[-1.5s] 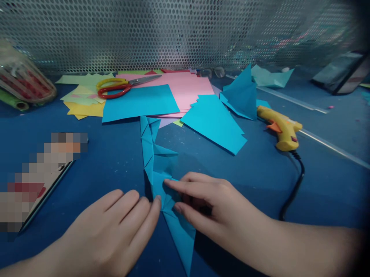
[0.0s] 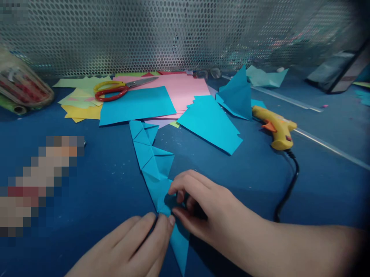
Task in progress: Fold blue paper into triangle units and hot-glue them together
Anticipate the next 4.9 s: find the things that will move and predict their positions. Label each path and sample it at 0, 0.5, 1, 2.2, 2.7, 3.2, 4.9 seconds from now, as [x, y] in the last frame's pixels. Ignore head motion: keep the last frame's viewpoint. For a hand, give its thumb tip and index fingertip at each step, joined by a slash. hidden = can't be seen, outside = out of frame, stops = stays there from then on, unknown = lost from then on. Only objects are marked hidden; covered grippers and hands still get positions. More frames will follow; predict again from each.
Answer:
yellow hot glue gun: [277, 126] [277, 126] [277, 126] [277, 126] [296, 100] [323, 63] [207, 161]
folded blue paper triangle unit: [173, 215] [171, 216] [174, 215] [166, 206] [165, 206] [171, 210] [173, 209]
left hand: [156, 238]/[169, 229] [151, 244]/[172, 216] [158, 241]/[173, 221] [152, 253]/[165, 218] [140, 240]/[164, 220] [165, 268]/[174, 238] [166, 264]/[183, 251]
right hand: [183, 205]/[170, 202] [179, 208]/[163, 194] [178, 201]/[164, 186] [258, 119]/[292, 132] unknown

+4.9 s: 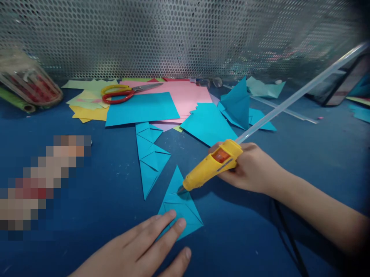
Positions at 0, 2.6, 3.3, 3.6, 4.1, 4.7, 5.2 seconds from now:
right hand: [215, 164]/[216, 167] [217, 158]/[216, 158] [218, 154]/[215, 152] [219, 155]/[213, 152] [223, 154]/[214, 152] [224, 156]/[212, 155] [226, 155]/[208, 153]

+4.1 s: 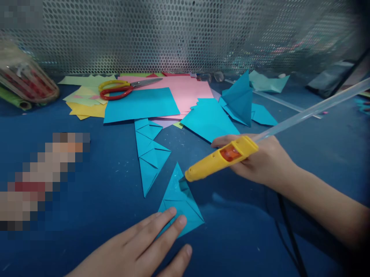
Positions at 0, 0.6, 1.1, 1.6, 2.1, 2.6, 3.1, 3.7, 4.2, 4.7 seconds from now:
yellow hot glue gun: [223, 158] [225, 159] [223, 162] [223, 163] [224, 156] [224, 160] [221, 159] [220, 156] [217, 163] [220, 147]
right hand: [224, 151]/[215, 148] [226, 152]/[213, 151] [227, 151]/[209, 149] [220, 152]/[211, 153] [220, 151]/[213, 149] [216, 156]/[211, 149] [215, 155]/[209, 150] [214, 154]/[212, 147] [211, 166]/[211, 152] [218, 149]/[228, 157]

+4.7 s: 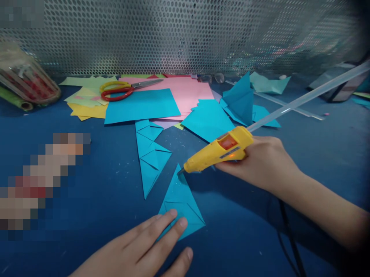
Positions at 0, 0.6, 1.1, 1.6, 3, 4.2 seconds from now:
yellow hot glue gun: [221, 149] [224, 157] [236, 176] [233, 170] [286, 110] [305, 127]
left hand: [171, 261]/[188, 250] [171, 260]/[187, 252] [169, 263]/[185, 252] [172, 268]/[188, 255] [168, 268]/[186, 253] [106, 210]/[164, 188]
right hand: [220, 151]/[229, 159] [213, 155]/[216, 146] [213, 155]/[223, 156] [212, 151]/[222, 152] [238, 125]/[253, 135] [179, 205]/[203, 208]

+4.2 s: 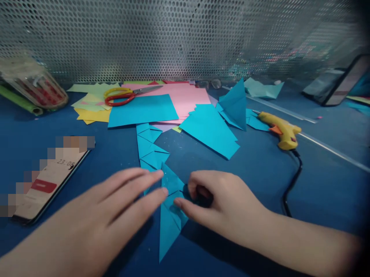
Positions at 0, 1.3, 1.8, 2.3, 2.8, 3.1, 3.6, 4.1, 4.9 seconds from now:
chain of blue paper triangles: [150, 152] [149, 167] [132, 168] [129, 168] [127, 168] [126, 168] [126, 174] [125, 173] [123, 167]
folded blue paper triangle unit: [172, 208] [225, 154] [207, 168] [200, 174] [193, 178] [191, 179] [187, 186] [185, 184] [183, 183]
left hand: [110, 202]/[160, 182] [149, 176]/[150, 176] [152, 183]/[151, 180] [154, 180]/[154, 172] [154, 177]/[151, 177] [156, 178]/[150, 185] [166, 182]/[159, 180] stops
right hand: [175, 199]/[197, 202] [230, 150]/[241, 152] [206, 162]/[203, 149] [193, 166]/[184, 160] [195, 169]/[181, 168] [196, 168]/[179, 169] [189, 175]/[171, 177] [190, 178]/[172, 179] [183, 185]/[165, 183]

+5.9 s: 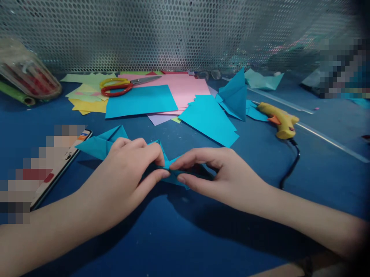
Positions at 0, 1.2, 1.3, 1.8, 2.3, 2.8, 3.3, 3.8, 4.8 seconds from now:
chain of blue paper triangles: [123, 152] [128, 159] [130, 159] [137, 166] [135, 172] [137, 168] [138, 167] [143, 175] [140, 177]
folded blue paper triangle unit: [184, 173] [190, 159] [190, 159] [192, 176] [192, 178] [191, 170] [193, 161] [194, 183] [195, 182]
left hand: [165, 166]/[159, 175] [164, 178]/[165, 177] [165, 179]/[168, 178] [174, 176]/[161, 176] [173, 171]/[160, 170] [167, 175]/[163, 176] [168, 177]/[169, 181] [165, 185]/[177, 188] [172, 241]/[174, 197]
right hand: [179, 175]/[167, 169] [182, 178]/[175, 177] [182, 177]/[177, 177] [180, 187]/[181, 193] [184, 182]/[178, 172] [184, 180]/[188, 177] [180, 181]/[182, 186] [191, 189]/[183, 180] [182, 178]/[187, 169]

